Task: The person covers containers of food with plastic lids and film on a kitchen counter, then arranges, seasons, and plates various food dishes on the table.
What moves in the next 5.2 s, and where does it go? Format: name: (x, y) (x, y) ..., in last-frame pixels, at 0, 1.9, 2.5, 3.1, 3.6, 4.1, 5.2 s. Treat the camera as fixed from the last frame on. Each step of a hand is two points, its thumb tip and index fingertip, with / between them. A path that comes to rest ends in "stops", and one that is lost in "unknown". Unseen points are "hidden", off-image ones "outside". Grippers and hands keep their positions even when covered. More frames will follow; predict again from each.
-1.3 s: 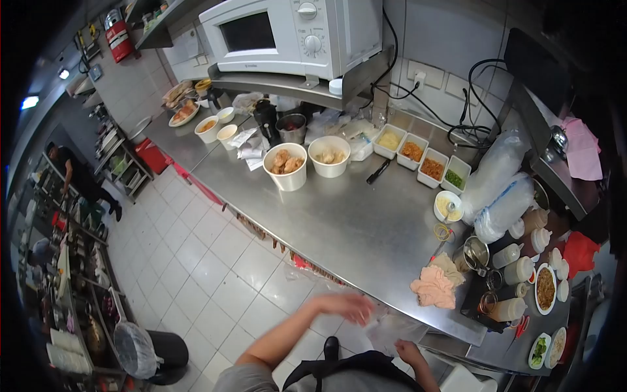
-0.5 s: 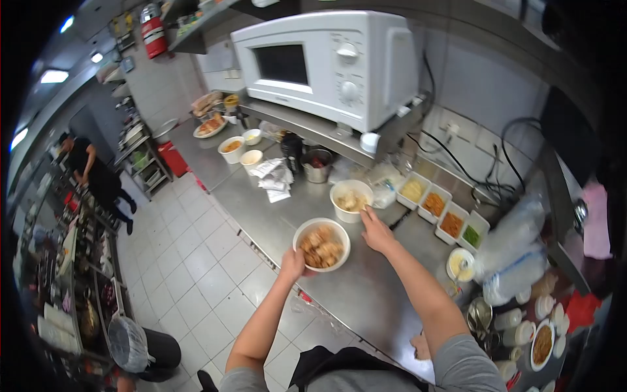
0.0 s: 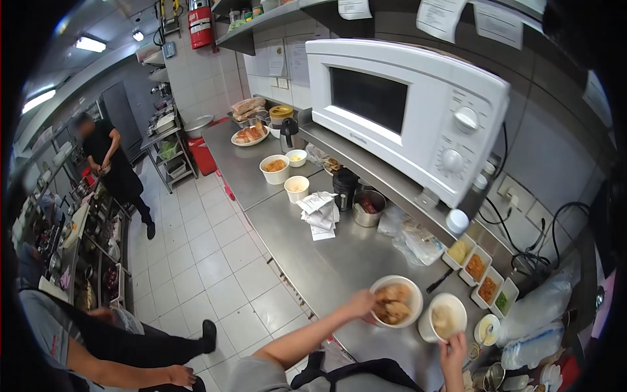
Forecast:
large paper tub of fried chicken: (394, 303) (421, 310) stops
paper tub of pale dumplings: (444, 318) (459, 335) stops
paper tub of orange fried pieces: (275, 169) (289, 262) (377, 292) stops
small paper cup of pale orange food: (297, 187) (344, 247) (395, 265) stops
clear round plastic lid: hidden hidden hidden hidden (580, 105) (365, 325) (348, 293)
left hand: (376, 297)/(377, 298) (265, 265)/(270, 269) (357, 175)/(360, 162) unknown
right hand: (443, 343)/(448, 339) (345, 266)/(343, 264) (567, 84)/(558, 76) unknown

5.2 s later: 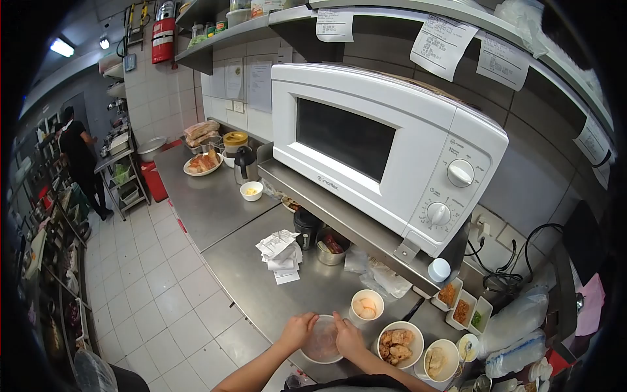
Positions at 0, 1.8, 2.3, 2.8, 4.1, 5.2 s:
clear round plastic lid: (322, 338) (329, 325) stops
clear round plastic lid: hidden hidden (397, 350) (407, 343) (408, 354) (411, 360)
clear round plastic lid: hidden hidden (397, 350) (407, 343) (408, 354) (411, 360)
left hand: (318, 318)/(316, 317) (366, 325)/(376, 305) (394, 330)/(400, 329) (394, 331)/(393, 322) (410, 341)/(410, 338) (417, 348)/(420, 343)
right hand: (339, 330)/(336, 314) (572, 98)/(566, 61) (414, 367)/(416, 353) (427, 334)/(428, 328) (428, 346)/(432, 331) (427, 349)/(433, 335)

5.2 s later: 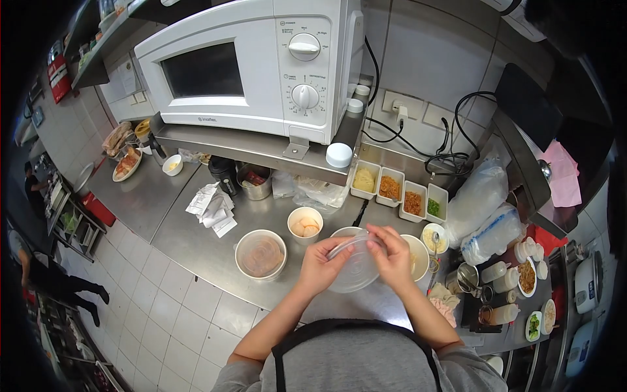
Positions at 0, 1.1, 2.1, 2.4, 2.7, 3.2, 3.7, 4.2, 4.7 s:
clear round plastic lid: (353, 263) (360, 305) (360, 307) (360, 300) (371, 292) (356, 282) (341, 304) (338, 305) (344, 292)
clear round plastic lid: (353, 263) (360, 305) (360, 307) (360, 300) (371, 292) (356, 282) (341, 304) (338, 305) (344, 292)
left hand: (353, 247)/(356, 241) (352, 280)/(355, 285) (349, 287)/(355, 288) (344, 277)/(353, 273) (359, 283)/(363, 271) (344, 272)/(346, 261) (347, 297)/(348, 282) (347, 299)/(348, 285) (354, 274)/(353, 259)
right hand: (368, 247)/(366, 229) (367, 292)/(362, 285) (368, 296)/(363, 287) (369, 283)/(364, 274) (429, 345)/(432, 333) (385, 366)/(379, 369) (369, 285)/(361, 284) (367, 287)/(361, 288) (365, 290)/(361, 278)

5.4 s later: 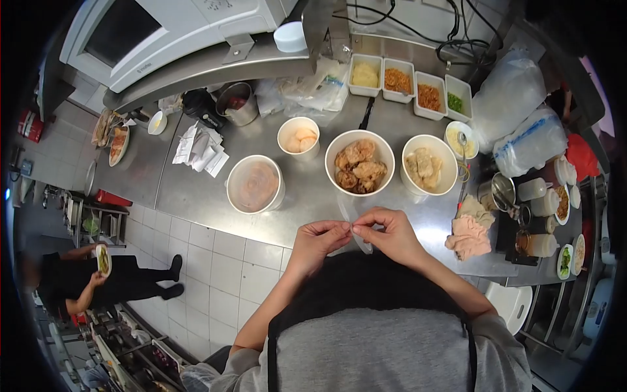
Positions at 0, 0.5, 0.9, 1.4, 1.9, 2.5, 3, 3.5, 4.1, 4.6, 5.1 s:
clear round plastic lid: (356, 225) (354, 217) (353, 217) (354, 217) (354, 217) (353, 217) (573, 302) (409, 240) (456, 301) (417, 280) (406, 266)
clear round plastic lid: (356, 225) (354, 217) (353, 217) (354, 217) (354, 217) (353, 217) (573, 302) (409, 240) (456, 301) (417, 280) (406, 266)
left hand: (342, 224)/(347, 226) (346, 227)/(349, 225) (345, 231)/(348, 227) (345, 232)/(348, 229) (346, 233)/(349, 230) (344, 234)/(348, 231) (328, 203)/(337, 199) (403, 233)/(405, 218) (408, 233)/(417, 226) (418, 247)/(429, 226) (423, 254)/(417, 241)
right hand: (357, 230)/(356, 227) (357, 231)/(354, 224) (356, 232)/(353, 227) (357, 233)/(353, 228) (357, 233)/(352, 230) (355, 237)/(354, 229) (497, 215)/(501, 211) (432, 248)/(436, 242) (463, 319)/(465, 325) (442, 290)/(448, 293) (431, 257)/(437, 235)

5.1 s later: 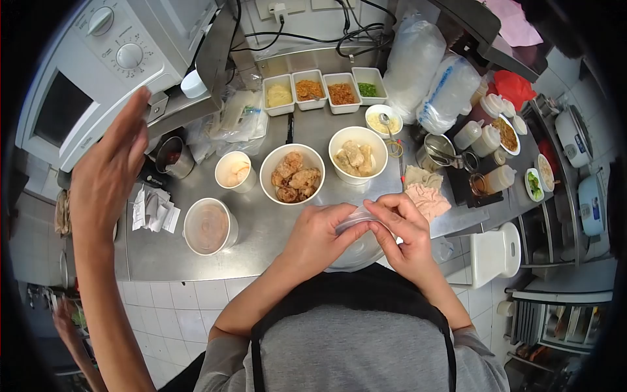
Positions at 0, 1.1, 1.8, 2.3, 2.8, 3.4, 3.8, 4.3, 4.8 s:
clear round plastic lid: (355, 243) (457, 205) (466, 203) (472, 199) (426, 128) (348, 229) (361, 217) (361, 220) (294, 173)
clear round plastic lid: (355, 243) (446, 211) (456, 209) (460, 204) (441, 213) (357, 151) (366, 157) (365, 159) (370, 157)
left hand: (366, 227)/(357, 219) (465, 194)/(462, 189) (470, 192)/(470, 185) (466, 189)/(464, 194) (395, 115)/(394, 121) (350, 178)/(335, 175) (355, 169)/(348, 161) (348, 171)/(342, 174) (244, 172)/(259, 170)
right hand: (375, 227)/(369, 204) (463, 203)/(471, 181) (473, 199)/(481, 180) (481, 191)/(484, 187) (472, 212)/(474, 207) (370, 126)/(366, 120) (362, 150)/(354, 128) (359, 154)/(354, 127) (314, 144)/(306, 136)

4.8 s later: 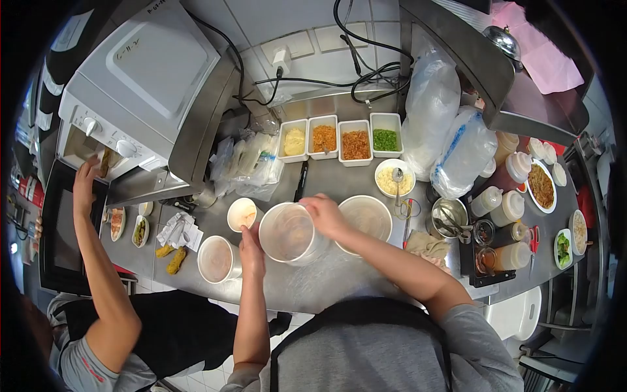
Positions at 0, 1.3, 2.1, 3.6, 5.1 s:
clear round plastic lid: (287, 232) (301, 229) (303, 229) stops
left hand: (242, 226)/(259, 223) (288, 205)/(286, 203) (299, 204)/(300, 194) (285, 201)/(289, 208) (282, 203)/(280, 201)
right hand: (308, 206)/(303, 197) (306, 203)/(306, 198) (305, 203)/(307, 200) (304, 204)/(306, 204) (307, 206)/(311, 208)

